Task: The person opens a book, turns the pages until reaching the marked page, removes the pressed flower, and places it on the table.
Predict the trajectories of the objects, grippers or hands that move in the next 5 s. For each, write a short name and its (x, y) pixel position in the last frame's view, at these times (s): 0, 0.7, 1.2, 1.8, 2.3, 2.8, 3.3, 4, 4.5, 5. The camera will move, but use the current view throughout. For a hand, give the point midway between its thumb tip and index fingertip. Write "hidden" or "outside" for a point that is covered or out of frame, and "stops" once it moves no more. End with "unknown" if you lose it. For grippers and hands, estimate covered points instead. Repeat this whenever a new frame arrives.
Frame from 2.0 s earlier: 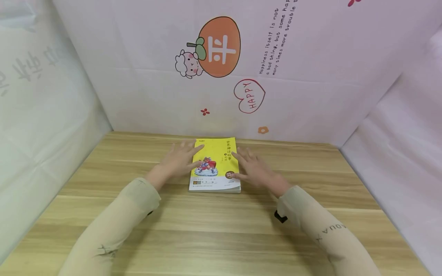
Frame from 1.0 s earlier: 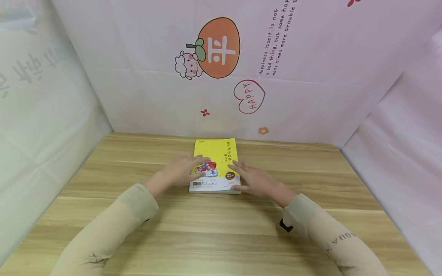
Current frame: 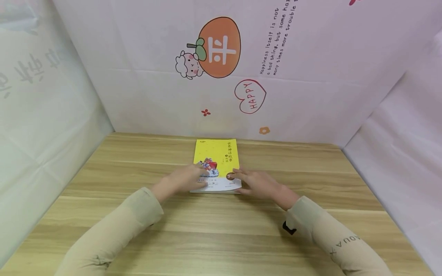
left hand: (213, 181) (216, 186) (216, 186) (218, 186) (220, 186) (223, 184) (223, 182) (222, 180) (220, 180) (218, 166)
right hand: (236, 184) (237, 187) (237, 186) (235, 181) (235, 177) (235, 175) (238, 170) (237, 188) (239, 192) (239, 192)

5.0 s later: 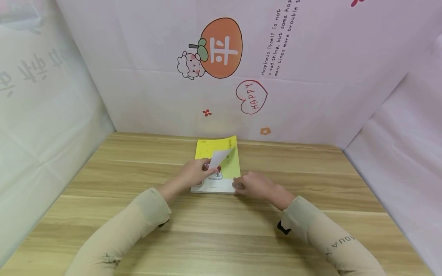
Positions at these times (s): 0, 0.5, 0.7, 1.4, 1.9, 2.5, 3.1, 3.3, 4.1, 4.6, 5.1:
yellow paperback book: (217, 165) (216, 164) (215, 164) (203, 162) (200, 163) stops
left hand: (219, 166) (207, 149) (201, 146) (193, 152) (199, 160) (197, 164) unknown
right hand: (240, 193) (239, 192) (240, 192) (239, 192) (239, 191) (239, 191) (238, 191) (238, 190) (239, 189) (241, 189) (241, 184)

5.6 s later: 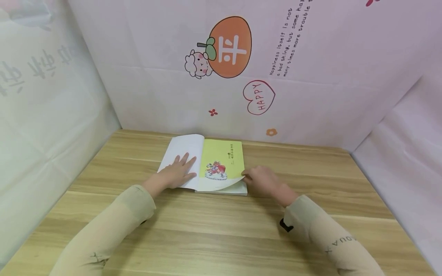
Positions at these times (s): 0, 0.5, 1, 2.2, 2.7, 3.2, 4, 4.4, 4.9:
right hand: (247, 178) (244, 174) (240, 169) (243, 162) (238, 165) (230, 168) (221, 167) (217, 170) (212, 175)

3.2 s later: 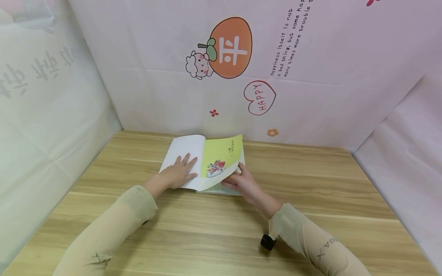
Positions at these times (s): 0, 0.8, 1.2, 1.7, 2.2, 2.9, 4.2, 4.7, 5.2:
right hand: (231, 168) (222, 167) (218, 170) (213, 175) (208, 179) (202, 184) (198, 194) (195, 200) (195, 200)

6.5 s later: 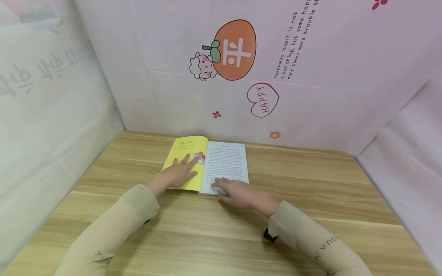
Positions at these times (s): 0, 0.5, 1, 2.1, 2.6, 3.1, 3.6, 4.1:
right hand: (219, 193) (230, 193) (236, 192) (244, 196) (246, 193) (249, 191) (248, 182) (242, 174)

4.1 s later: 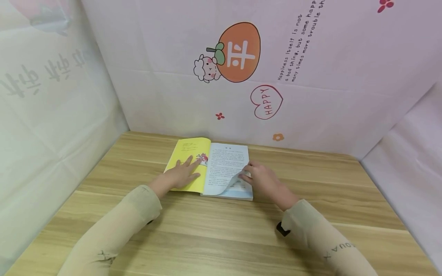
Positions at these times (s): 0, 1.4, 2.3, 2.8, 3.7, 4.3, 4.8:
right hand: (245, 176) (229, 175) (219, 187) (217, 186) (209, 191) (204, 195) (213, 194)

